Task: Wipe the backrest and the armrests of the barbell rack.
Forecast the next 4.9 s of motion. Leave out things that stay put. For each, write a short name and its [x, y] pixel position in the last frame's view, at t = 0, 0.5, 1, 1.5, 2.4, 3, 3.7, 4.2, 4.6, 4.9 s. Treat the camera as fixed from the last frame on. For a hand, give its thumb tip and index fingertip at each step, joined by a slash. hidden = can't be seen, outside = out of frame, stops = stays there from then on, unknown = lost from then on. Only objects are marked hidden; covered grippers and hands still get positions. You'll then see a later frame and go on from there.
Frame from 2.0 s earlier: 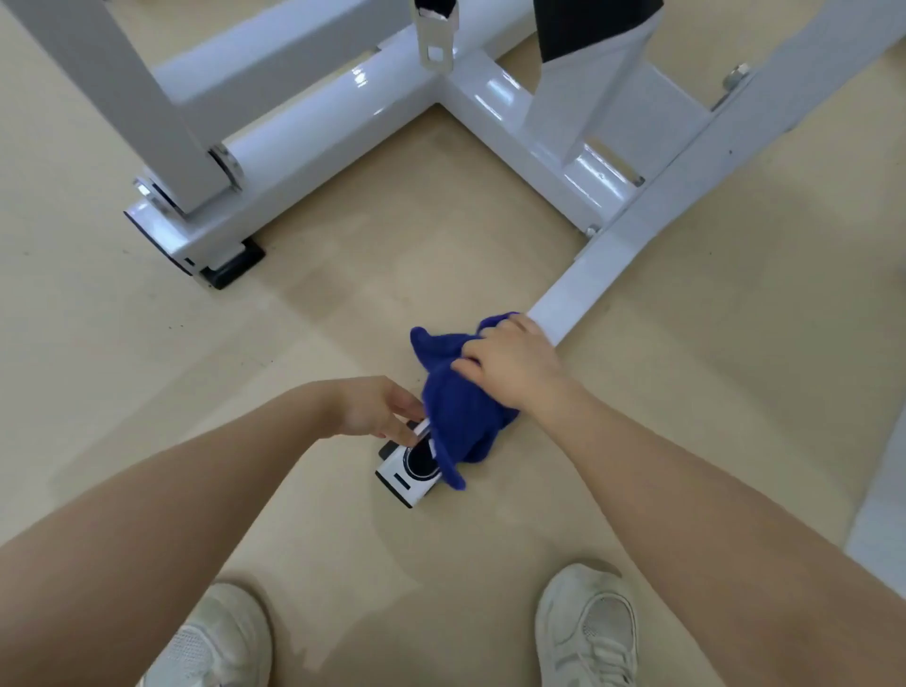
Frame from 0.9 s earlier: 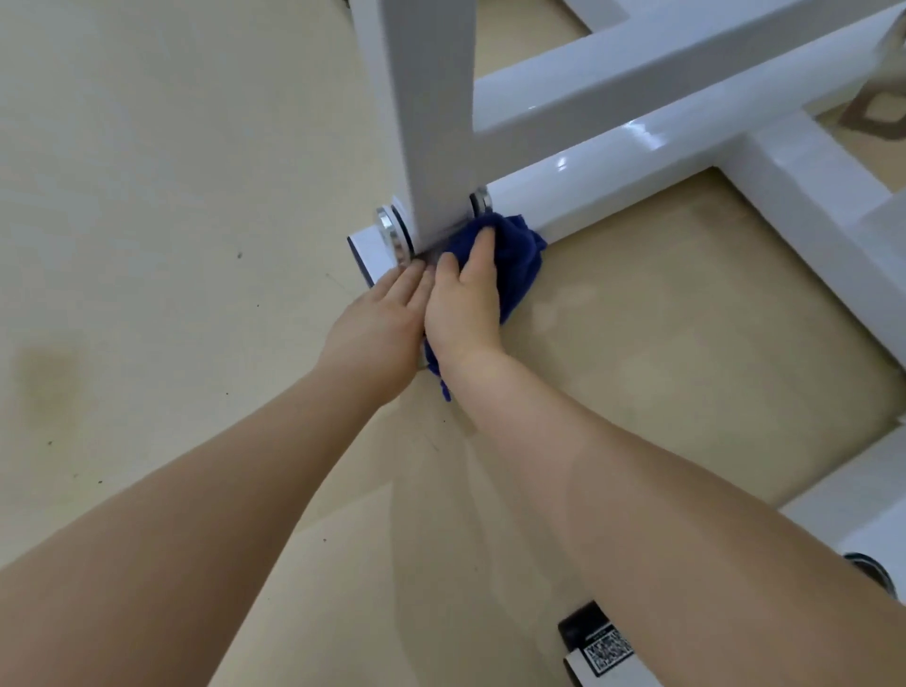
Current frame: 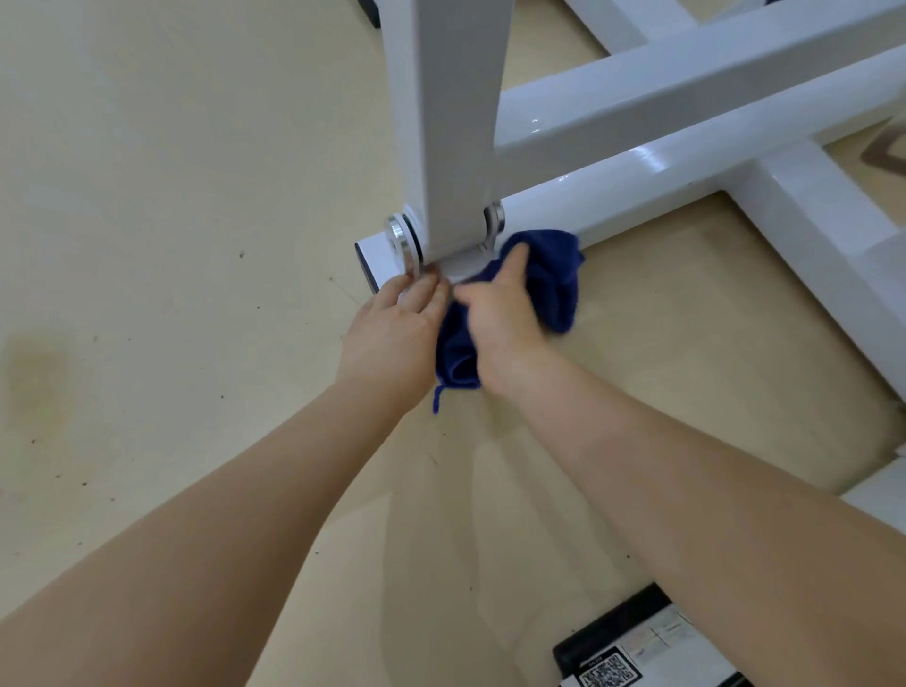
blue cleaning cloth: [521, 288] [613, 219] [651, 186] [601, 206] [425, 102] [495, 22] hidden hidden hidden hidden
left hand: [417, 328]/[444, 257] [476, 314]/[473, 241] [494, 292]/[516, 227] [488, 300]/[522, 230] [362, 176]/outside [262, 146]/outside unknown
right hand: [456, 286]/[509, 235] [562, 264]/[560, 202] [621, 258]/[614, 180] [572, 278]/[557, 195] [387, 67]/[396, 55] outside unknown

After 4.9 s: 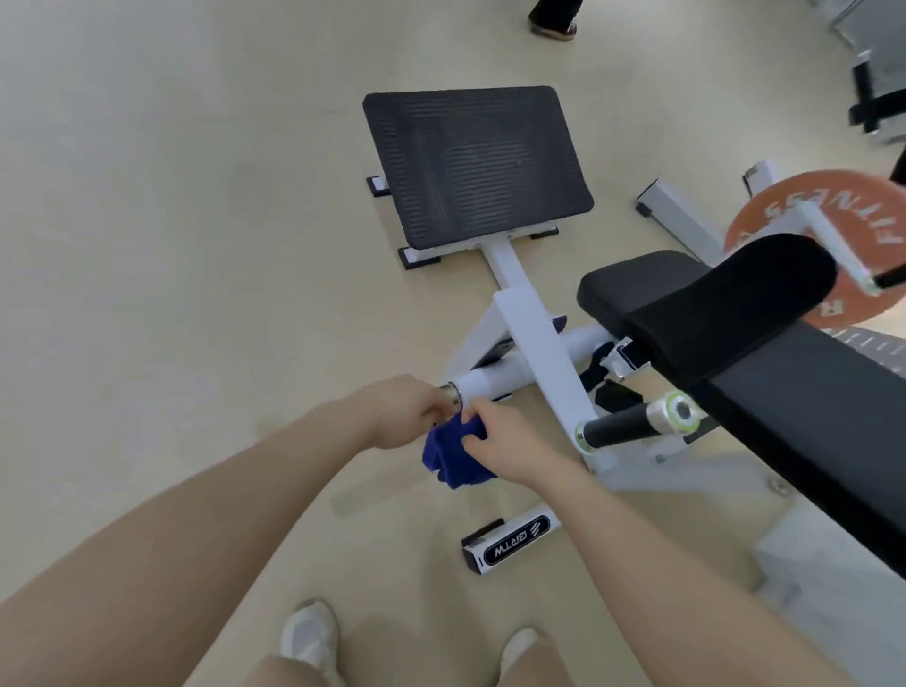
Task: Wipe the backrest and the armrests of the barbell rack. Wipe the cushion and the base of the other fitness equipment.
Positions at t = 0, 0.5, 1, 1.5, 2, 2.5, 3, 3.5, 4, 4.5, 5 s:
blue cleaning cloth: [456, 450] [502, 308] [315, 108] outside outside outside outside outside outside outside outside
left hand: [438, 411]/[445, 423] [472, 291]/[510, 243] [291, 88]/[295, 74] outside outside outside outside outside outside outside outside
right hand: [467, 435]/[464, 429] [517, 306]/[505, 257] [339, 155]/[336, 129] outside outside outside outside outside outside outside outside

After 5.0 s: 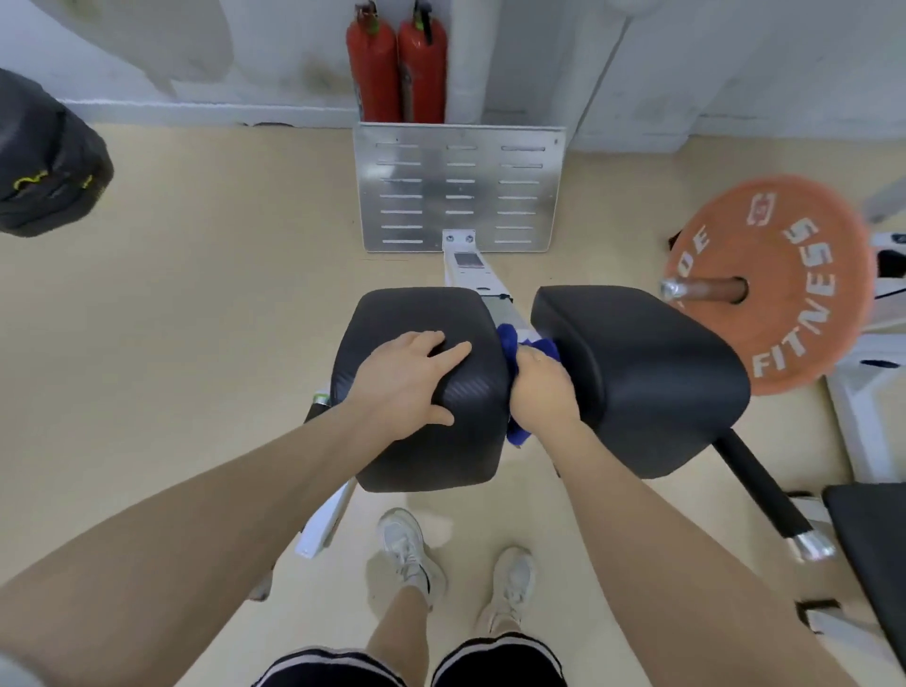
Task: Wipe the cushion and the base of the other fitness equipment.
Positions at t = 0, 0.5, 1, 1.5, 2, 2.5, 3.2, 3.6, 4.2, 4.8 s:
blue cleaning cloth: [520, 363] [532, 364] [532, 384] [523, 425] [532, 379] [528, 405] [509, 343] [504, 334] [494, 325] [464, 255]
left hand: [460, 405]/[471, 328] [462, 404]/[473, 328] [453, 402]/[464, 330] [450, 418]/[476, 360] [449, 421]/[475, 367] [476, 349]/[479, 307] [470, 330]/[461, 288] [454, 283]/[459, 285] [455, 289]/[453, 289] [373, 279]/[370, 271]
right hand: [529, 375]/[514, 367] [527, 381]/[520, 353] [534, 440]/[533, 371] [524, 475]/[514, 426] [527, 415]/[528, 367] [535, 375]/[520, 363] [506, 334]/[490, 324] [491, 335]/[474, 316] [491, 320]/[476, 312] [480, 228]/[449, 240]

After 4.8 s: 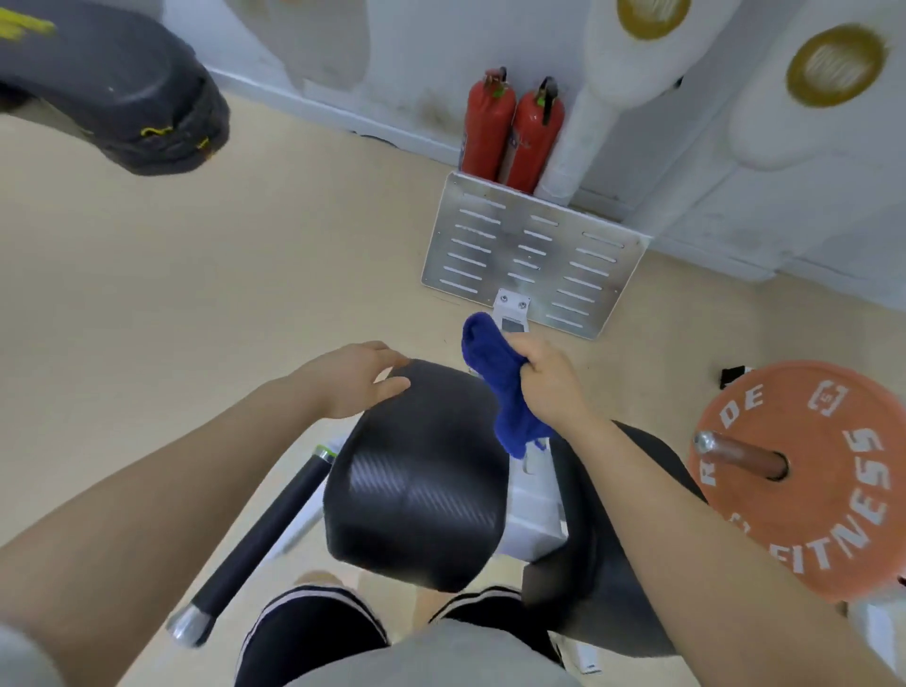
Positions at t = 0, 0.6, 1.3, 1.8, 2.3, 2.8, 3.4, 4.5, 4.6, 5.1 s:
blue cleaning cloth: [501, 381] [114, 491] [195, 272] [347, 191] [455, 232] [517, 305] [520, 315] [519, 322] [517, 313] [510, 315]
left hand: [407, 376]/[409, 359] outside/[13, 485] [51, 232]/[101, 216] [299, 103]/[330, 116] [460, 167]/[483, 175] [496, 276]/[519, 276] [500, 283]/[524, 281] [498, 287]/[518, 289] [492, 293]/[509, 299] [485, 303]/[505, 313]
right hand: [525, 363]/[492, 361] [141, 438]/[93, 425] [209, 245]/[211, 235] [371, 164]/[382, 171] [485, 222]/[489, 233] [524, 309]/[538, 302] [507, 301]/[525, 306] [516, 312]/[526, 315] [495, 305]/[505, 307] [511, 319]/[529, 312]

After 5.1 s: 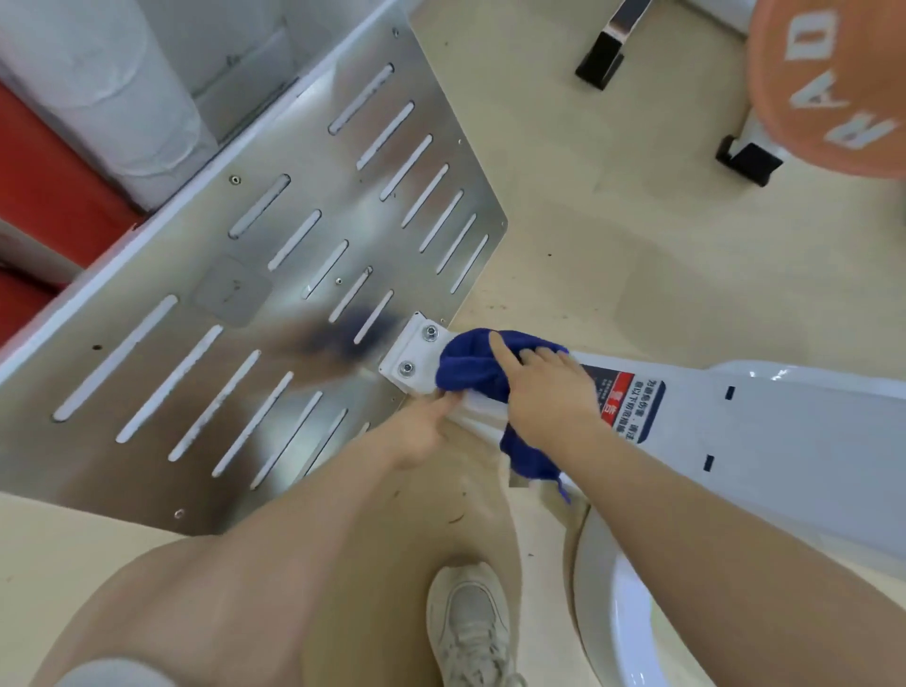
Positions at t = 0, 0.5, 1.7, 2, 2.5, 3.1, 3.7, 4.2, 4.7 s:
blue cleaning cloth: [498, 380] [544, 379] [488, 391] [483, 366] [446, 387] [583, 385] [800, 433] outside outside
left hand: [433, 427]/[463, 383] [452, 424]/[462, 397] [427, 422]/[448, 362] [408, 413]/[449, 361] [374, 410]/[390, 365] [428, 416]/[453, 362] [646, 479]/[692, 411] [676, 485]/[741, 419] [677, 473]/[755, 418]
right hand: [516, 381]/[500, 331] [525, 370]/[549, 339] [481, 345]/[481, 332] [470, 370]/[473, 345] [467, 441]/[444, 404] [580, 392]/[590, 361] [831, 465]/[827, 410] outside outside

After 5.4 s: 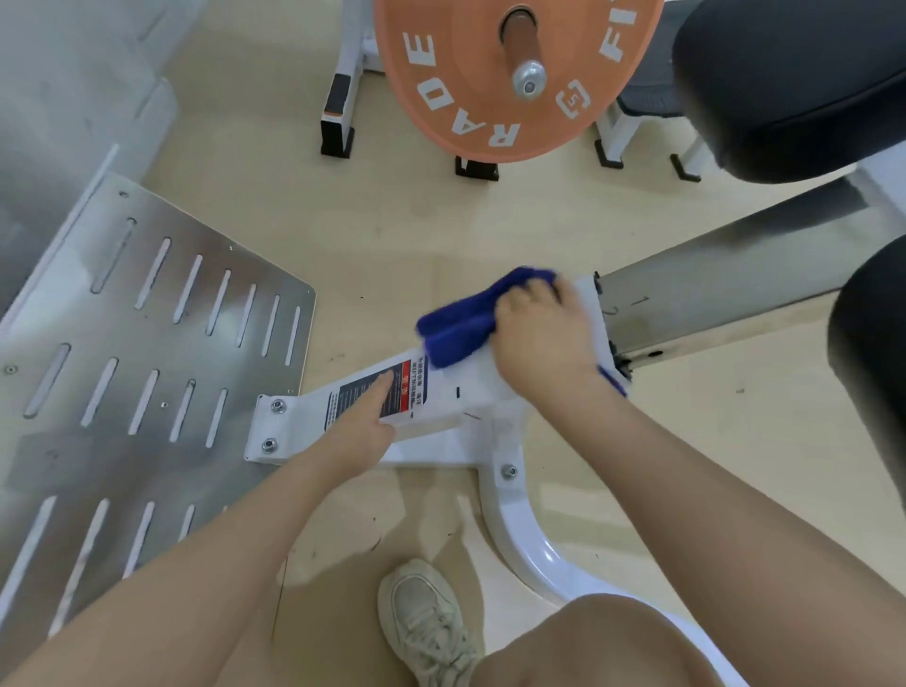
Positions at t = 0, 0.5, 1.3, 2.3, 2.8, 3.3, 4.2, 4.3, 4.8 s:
blue cleaning cloth: [488, 320] [437, 346] [302, 420] [407, 424] [488, 404] [482, 412] [343, 455] [345, 457] [397, 457]
left hand: [382, 424]/[401, 365] [360, 444]/[373, 396] [244, 476]/[256, 432] [263, 505]/[277, 453] [325, 515]/[339, 448] [353, 480]/[355, 412] [269, 493]/[285, 445] [272, 492]/[284, 452] [293, 495]/[287, 437]
right hand: [505, 328]/[507, 305] [454, 371]/[464, 325] [328, 462]/[305, 428] [448, 421]/[409, 396] [535, 404]/[507, 362] [508, 407]/[478, 381] [346, 471]/[312, 462] [336, 472]/[296, 462] [380, 473]/[375, 454]

